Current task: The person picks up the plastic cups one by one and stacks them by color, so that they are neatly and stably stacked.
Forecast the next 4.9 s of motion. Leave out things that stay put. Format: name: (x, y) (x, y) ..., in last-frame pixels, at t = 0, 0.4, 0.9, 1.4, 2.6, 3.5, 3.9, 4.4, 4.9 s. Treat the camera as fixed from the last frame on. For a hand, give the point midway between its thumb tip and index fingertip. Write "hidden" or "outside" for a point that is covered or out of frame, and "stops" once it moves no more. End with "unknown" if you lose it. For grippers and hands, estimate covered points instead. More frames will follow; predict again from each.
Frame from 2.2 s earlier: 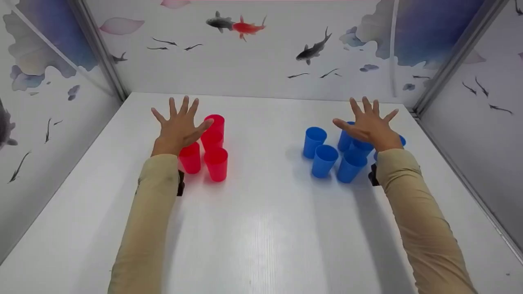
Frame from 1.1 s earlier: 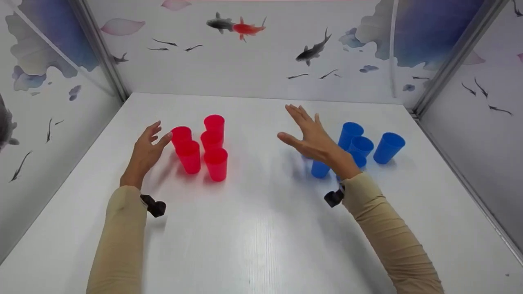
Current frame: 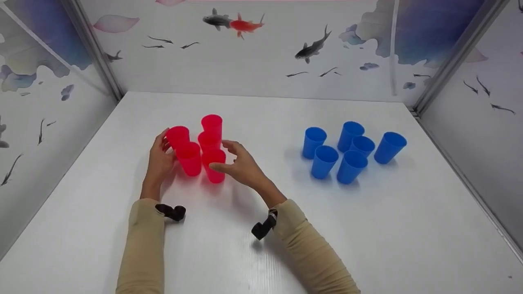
red plastic cup: (178, 138) (174, 142) (173, 142) (173, 143) hidden (174, 151) stops
red plastic cup: (214, 166) (214, 166) (214, 162) (208, 134) (171, 135) (172, 140) stops
right hand: (220, 154) (217, 159) (216, 155) (209, 128) (174, 125) (197, 143) (201, 155) (196, 158) (193, 156)

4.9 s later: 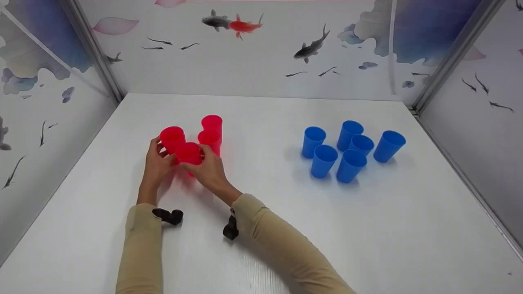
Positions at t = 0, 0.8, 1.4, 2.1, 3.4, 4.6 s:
red plastic cup: (189, 158) (182, 123) (167, 119) (172, 137) stops
red plastic cup: (210, 142) (210, 142) (210, 142) (210, 142) (210, 146) (177, 108)
right hand: (194, 157) (186, 120) (173, 116) (196, 115) (217, 140) (182, 104)

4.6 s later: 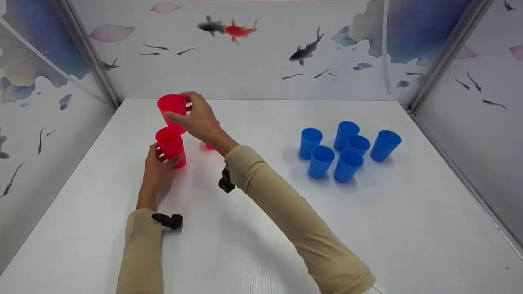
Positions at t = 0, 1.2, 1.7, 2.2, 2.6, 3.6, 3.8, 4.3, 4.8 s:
red plastic cup: (174, 113) (168, 137) stops
red plastic cup: (209, 145) (209, 145) (209, 145) (209, 133) (205, 127) (164, 117) (166, 130) stops
right hand: (180, 109) (210, 117) (217, 125) (214, 127) (210, 120) (169, 113) (174, 117) (198, 107) (257, 90)

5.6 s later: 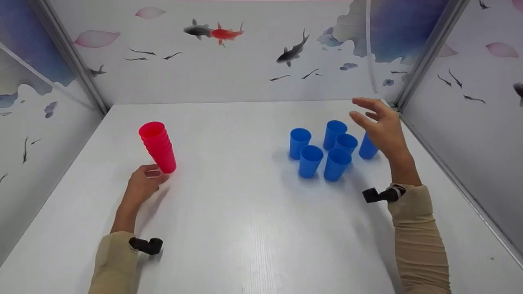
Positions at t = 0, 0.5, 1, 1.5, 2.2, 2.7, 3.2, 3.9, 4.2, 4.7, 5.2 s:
blue plastic cup: (310, 162) (310, 162) (310, 162) (310, 162) (310, 159) (311, 159) (314, 147) (350, 121) (369, 124) (382, 132) (378, 133)
blue plastic cup: (368, 147) (368, 147) (368, 147) (372, 146) (371, 150) (371, 151) (371, 151) (371, 152) (371, 153) (371, 159) (371, 159)
left hand: (170, 172) (209, 168) (266, 169) (304, 165) (311, 156) (315, 155) (318, 142) (353, 117) (370, 119) (384, 127) (381, 128)
right hand: (354, 107) (388, 120) (385, 131) (378, 135) (375, 141) (375, 143) (374, 143) (376, 143) stops

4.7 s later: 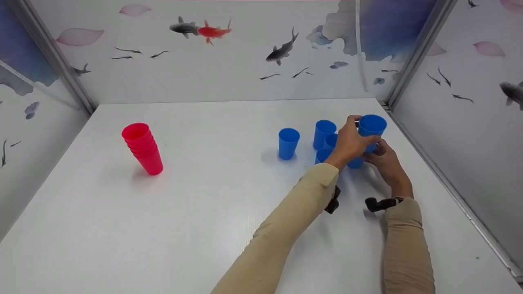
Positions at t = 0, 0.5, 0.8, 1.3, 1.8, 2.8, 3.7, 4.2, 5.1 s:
blue plastic cup: (370, 131) (367, 132) (365, 146) stops
blue plastic cup: (288, 144) (288, 144) (288, 144) (288, 144) (288, 144) (288, 140) (328, 121) (369, 118) (368, 140)
left hand: (372, 127) (369, 128) (361, 128) (333, 118) (298, 123) (291, 136) (331, 116) (371, 113) (368, 127)

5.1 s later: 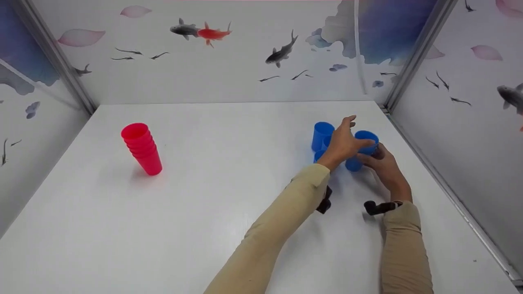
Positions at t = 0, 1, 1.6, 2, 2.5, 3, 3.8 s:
blue plastic cup: (323, 167) (323, 167) (323, 167) (323, 164) (318, 149) (334, 127) (372, 120)
left hand: (366, 129) (329, 143) (326, 157) (326, 160) (322, 143) (337, 122) (374, 116)

